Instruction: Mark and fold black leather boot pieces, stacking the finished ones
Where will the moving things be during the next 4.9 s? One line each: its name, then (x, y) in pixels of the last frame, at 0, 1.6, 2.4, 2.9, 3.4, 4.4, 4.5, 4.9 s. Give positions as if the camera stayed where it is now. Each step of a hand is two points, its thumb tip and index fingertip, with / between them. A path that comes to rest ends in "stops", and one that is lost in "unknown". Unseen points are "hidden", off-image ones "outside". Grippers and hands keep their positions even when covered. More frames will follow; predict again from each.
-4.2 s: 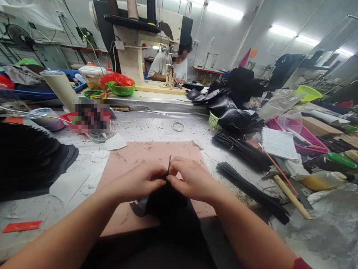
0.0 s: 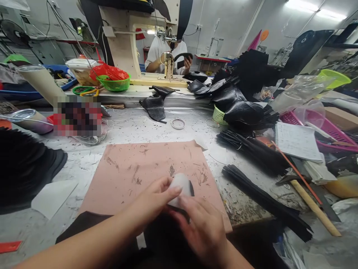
black leather boot piece: (154, 238) (164, 232) (163, 233) (160, 233) (158, 221) (136, 192) (142, 193) (139, 196)
small white reinforcement patch: (180, 188) (181, 193) (173, 192) (173, 191) (161, 154) stops
large white reinforcement patch: (202, 142) (202, 142) (202, 142) (202, 142) (201, 144) (144, 225) (133, 231) (128, 226)
left hand: (183, 188)/(179, 191) (169, 189)/(169, 194) (158, 196)/(163, 200) (150, 201)/(167, 197) (143, 230)/(156, 210) outside/(102, 245) outside/(104, 255) outside/(99, 264)
right hand: (186, 211)/(187, 198) (192, 193)/(187, 192) (178, 193)/(172, 183) (177, 194)/(171, 184) (201, 149)/(200, 145) (133, 231)/(129, 226) (123, 238)/(119, 234) (120, 230)/(112, 228)

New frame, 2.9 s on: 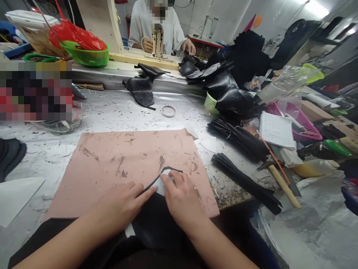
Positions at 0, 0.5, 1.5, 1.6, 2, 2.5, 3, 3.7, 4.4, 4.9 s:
black leather boot piece: (148, 228) (147, 212) (139, 177) (147, 176) (151, 177) (152, 179) (152, 177) (154, 175) (135, 169) (108, 132)
small white reinforcement patch: (162, 183) (149, 144) (149, 144) (149, 144) (149, 144) (149, 144) (149, 144) (149, 144) (151, 138) (141, 118)
large white reinforcement patch: (193, 132) (190, 134) (127, 223) (115, 230) (111, 223) (116, 221) (117, 217) (119, 221) (96, 188) (78, 145)
left hand: (136, 196)/(155, 189) (128, 227)/(144, 205) outside/(78, 251) outside/(81, 261) outside outside outside/(85, 243) outside/(97, 231) (70, 229)/(67, 212) (139, 174)/(128, 145)
right hand: (166, 186)/(160, 176) (191, 138)/(190, 134) (114, 235)/(110, 229) (102, 244)/(97, 239) (100, 232)/(90, 231) (104, 228)/(95, 226) (105, 224)/(97, 222) (93, 231)/(89, 209) (140, 220)/(132, 199) (245, 177)/(243, 171)

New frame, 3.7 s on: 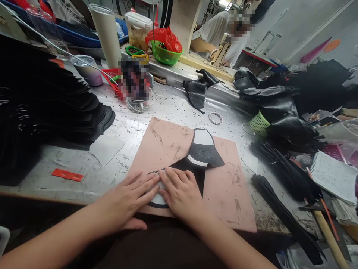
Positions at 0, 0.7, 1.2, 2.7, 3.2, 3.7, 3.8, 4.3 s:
black leather boot piece: (191, 166) (174, 156) (166, 117) (161, 127) (161, 127) (161, 127) (162, 122) (173, 123)
small white reinforcement patch: (203, 137) (202, 134) (197, 113) (182, 115) (182, 115) (182, 115) (182, 115) hidden
large white reinforcement patch: (159, 191) (145, 159) (150, 120) (134, 129) (134, 129) (134, 129) (134, 129) (153, 140)
black zipper: hidden hidden hidden hidden hidden (273, 186) (224, 171) (197, 183)
left hand: (150, 229)/(161, 190) (149, 180)/(146, 167) (197, 160)/(206, 134) (283, 216)/(273, 195) (278, 220)/(268, 201) (220, 148)/(217, 134) (183, 138)/(180, 125) (186, 115)/(181, 116)
right hand: (161, 188)/(158, 171) (201, 196)/(203, 177) (293, 203)/(289, 197) (282, 195)/(280, 194) unknown

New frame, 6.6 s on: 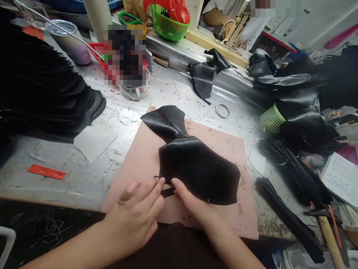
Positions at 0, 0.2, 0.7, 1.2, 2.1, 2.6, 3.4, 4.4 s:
black leather boot piece: (187, 155) (186, 154) (185, 154) (184, 152) (182, 150) (179, 150) (170, 158) (168, 160)
black zipper: (169, 190) (175, 188) (179, 187) (183, 186) (190, 185) (180, 189) (167, 212) (167, 212)
left hand: (155, 210)/(159, 204) (163, 209)/(164, 199) (172, 201)/(172, 183) (180, 210)/(179, 182) (183, 215)/(185, 182) (184, 220)/(183, 217) (176, 202)/(171, 187) (182, 205)/(178, 197)
right hand: (178, 180)/(176, 184) (185, 180)/(186, 173) (186, 179)/(185, 175) (187, 184)/(185, 181) (198, 178)/(198, 170) (195, 184)/(192, 172) (186, 210)/(183, 189) (197, 207)/(195, 198)

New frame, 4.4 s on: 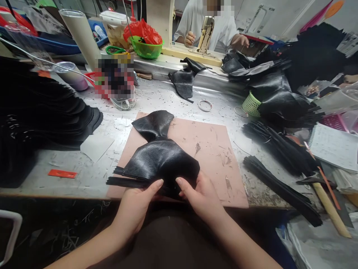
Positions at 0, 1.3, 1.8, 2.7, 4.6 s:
black zipper: (154, 186) (155, 180) (156, 181) (154, 181) (154, 178)
left hand: (164, 179)/(164, 176) (175, 181)/(173, 181) (173, 182)/(170, 175) (176, 183)/(170, 173) (180, 185)/(174, 172)
right hand: (177, 179)/(177, 175) (181, 177)/(178, 179) (180, 179)/(180, 192) (184, 193)/(181, 190) (185, 192)/(187, 189)

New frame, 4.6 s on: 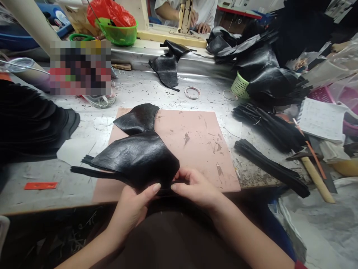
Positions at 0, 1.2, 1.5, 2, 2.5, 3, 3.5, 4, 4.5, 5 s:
black leather boot piece: (140, 150) (144, 150) (143, 150) (143, 148) (165, 139) stops
black zipper: (129, 182) (143, 182) (135, 182) (133, 179) (183, 168) (181, 167) (179, 166) stops
white marking pen: hidden hidden hidden hidden hidden (231, 152) (224, 156) (212, 161) stops
left hand: (164, 183)/(159, 169) (158, 178)/(159, 177) (158, 179)/(156, 179) (152, 171)/(156, 170) (173, 202)/(184, 203) (189, 184)/(183, 180) (192, 181)/(189, 177) stops
right hand: (172, 188)/(174, 185) (172, 179)/(174, 178) (167, 182)/(164, 179) (165, 178)/(160, 172) (219, 142)/(224, 142) (228, 155)/(227, 151) (225, 153)/(216, 154) (203, 159)/(199, 164) stops

